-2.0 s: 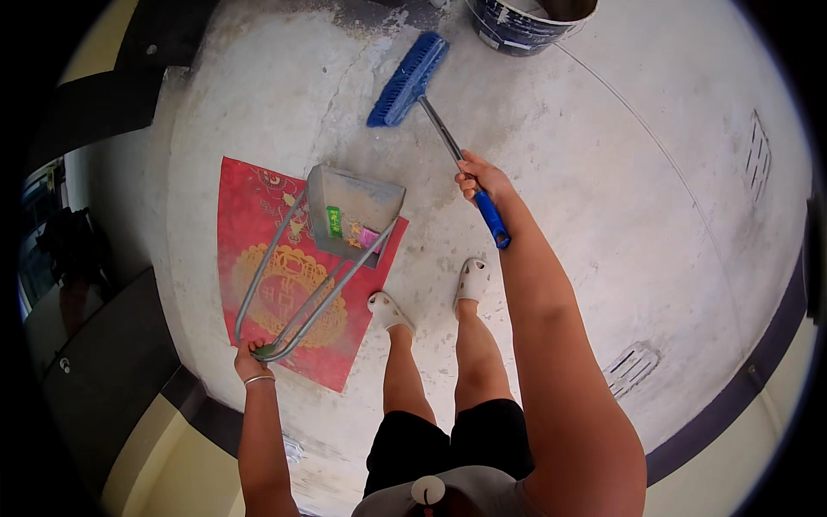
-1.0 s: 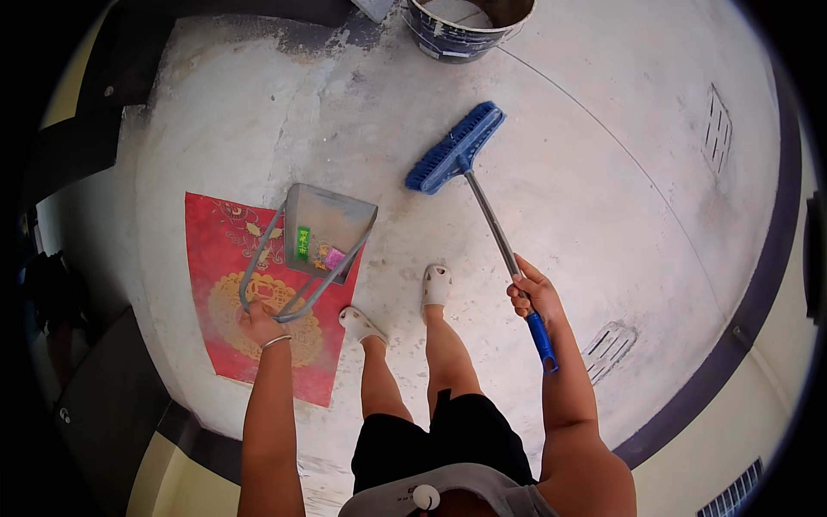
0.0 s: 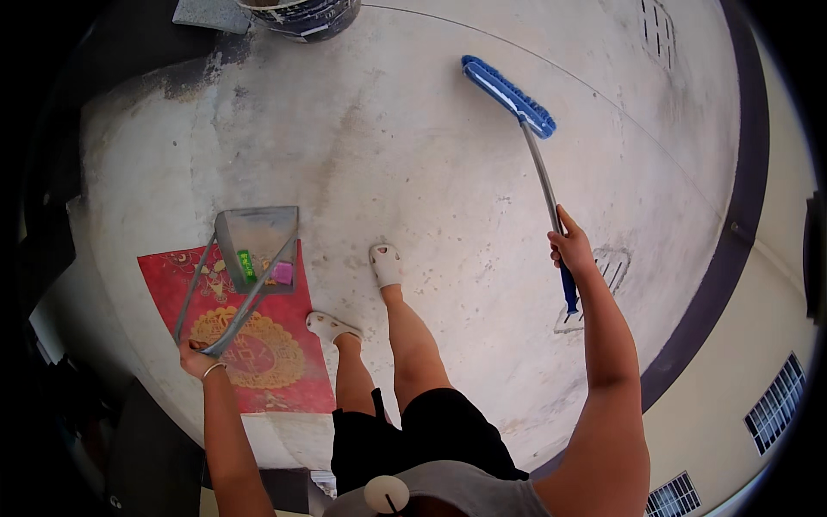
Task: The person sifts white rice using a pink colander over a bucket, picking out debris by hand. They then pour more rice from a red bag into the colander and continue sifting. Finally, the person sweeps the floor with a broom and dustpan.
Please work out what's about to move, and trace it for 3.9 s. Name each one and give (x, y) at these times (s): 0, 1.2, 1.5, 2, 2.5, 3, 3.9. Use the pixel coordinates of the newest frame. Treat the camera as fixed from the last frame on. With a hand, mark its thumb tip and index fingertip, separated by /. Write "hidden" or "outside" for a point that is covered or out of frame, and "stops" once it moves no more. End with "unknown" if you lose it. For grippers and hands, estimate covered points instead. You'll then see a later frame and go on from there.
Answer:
blue broom with metal handle: (517, 107) (388, 176) (291, 141) (346, 206) (188, 261) (306, 254) (366, 232)
gray long-handled dustpan: (260, 249) (253, 269) (254, 287) (282, 378) (300, 382) (287, 380) (300, 384)
left hand: (181, 337)/(192, 348) (185, 324)/(199, 332) (211, 388)/(225, 396) (287, 449)/(297, 456) (311, 454)/(320, 459) (312, 450)/(321, 455) (297, 459)/(305, 462)
right hand: (551, 237)/(559, 207) (487, 278)/(468, 245) (396, 222)/(382, 189) (475, 261)/(453, 237) (266, 268)/(252, 256) (445, 294)/(417, 276) (516, 266)/(493, 248)

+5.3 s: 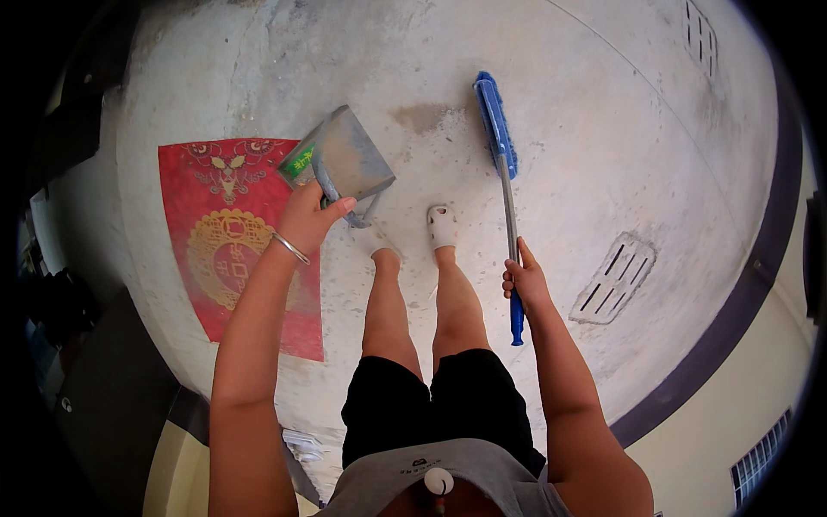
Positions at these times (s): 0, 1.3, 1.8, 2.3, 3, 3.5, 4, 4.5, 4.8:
blue broom with metal handle: (499, 145) (428, 152) (446, 22) (407, 125) (401, 222) (369, 110) (359, 265) (387, 252) (367, 281)
gray long-handled dustpan: (339, 159) (358, 138) (326, 192) (338, 251) (331, 265) (337, 285) (328, 304) (331, 320) (332, 335)
left hand: (352, 200)/(337, 198) (377, 205)/(364, 193) (313, 313)/(301, 310) (347, 332)/(342, 335) (377, 282)/(370, 279) (349, 331)/(347, 333) (347, 340)/(346, 341) (358, 348)/(354, 349) (357, 372)/(353, 374)
right hand: (508, 264)/(520, 240) (489, 305)/(486, 266) (477, 112)/(480, 83) (501, 221)/(484, 191) (491, 300)/(473, 269) (439, 185)/(430, 150) (486, 302)/(458, 277) (461, 317)/(445, 290) (483, 330)/(458, 304)

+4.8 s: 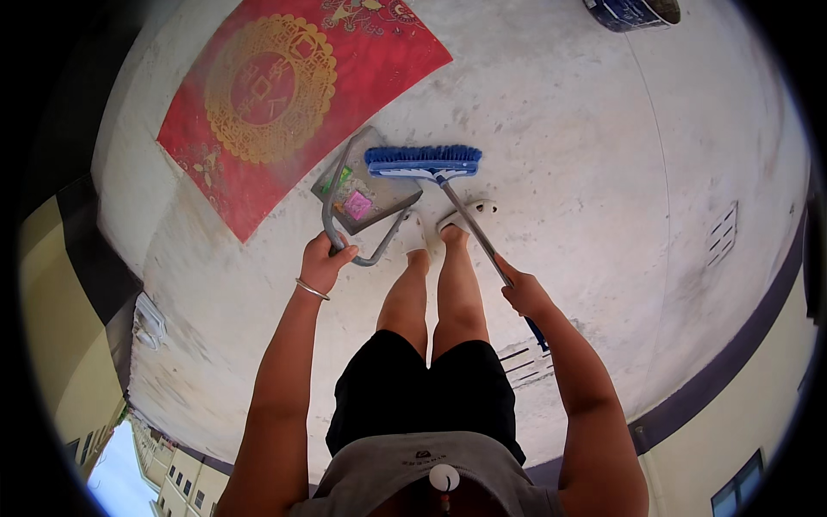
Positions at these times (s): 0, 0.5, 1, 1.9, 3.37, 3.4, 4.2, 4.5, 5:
blue broom with metal handle: (433, 171) (367, 219) (463, 98) (528, 34) (701, 207) (702, 207) (711, 165) (723, 132) (713, 57)
gray long-handled dustpan: (366, 186) (320, 210) (313, 221) (337, 127) hidden hidden hidden hidden hidden
left hand: (355, 249)/(344, 249) (323, 273)/(314, 272) (290, 287)/(288, 286) (245, 220)/(234, 216) (677, 54)/(669, 50) (675, 55)/(668, 51) unknown
right hand: (511, 291)/(501, 254) (426, 302)/(412, 272) (471, 198)/(480, 165) (559, 113)/(565, 119) (681, 261)/(681, 271) (681, 262)/(682, 272) (700, 210)/(703, 219) (725, 180)/(728, 189) (743, 92)/(750, 101)

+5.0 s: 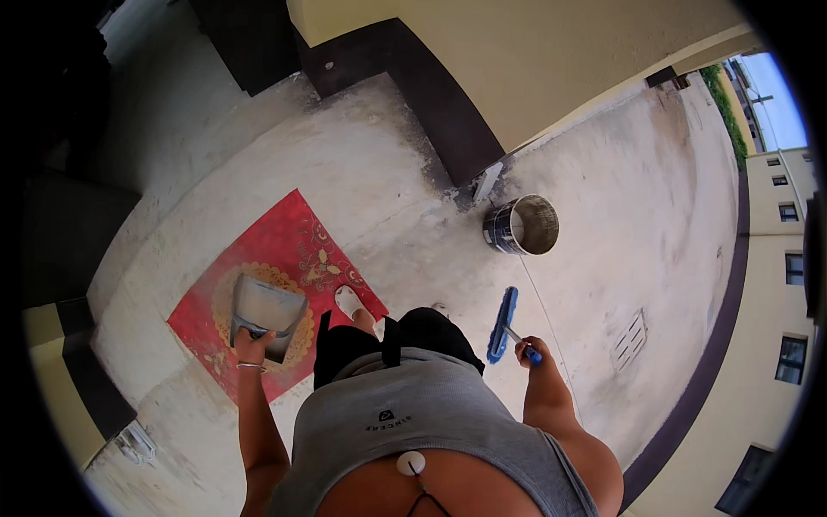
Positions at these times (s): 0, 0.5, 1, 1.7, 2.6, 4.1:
blue broom with metal handle: (504, 327) (419, 237) (305, 187) (321, 218) (267, 422) (299, 501)
gray long-handled dustpan: (267, 313) (277, 312) (346, 224) (389, 229) (331, 358) (274, 452)
dark paint-stained bucket: (521, 226) (521, 226) (521, 226) (521, 226) (510, 226) (177, 324)
left hand: (271, 332)/(258, 324) (258, 328)/(254, 329) (290, 238)/(306, 250) (317, 274)/(317, 281) (302, 459)/(305, 463) (312, 511)/(316, 509)
right hand: (523, 337)/(524, 343) (442, 268)/(446, 271) (328, 285)/(328, 268) (521, 264)/(515, 264) (529, 248)/(531, 248) (169, 304)/(171, 303)

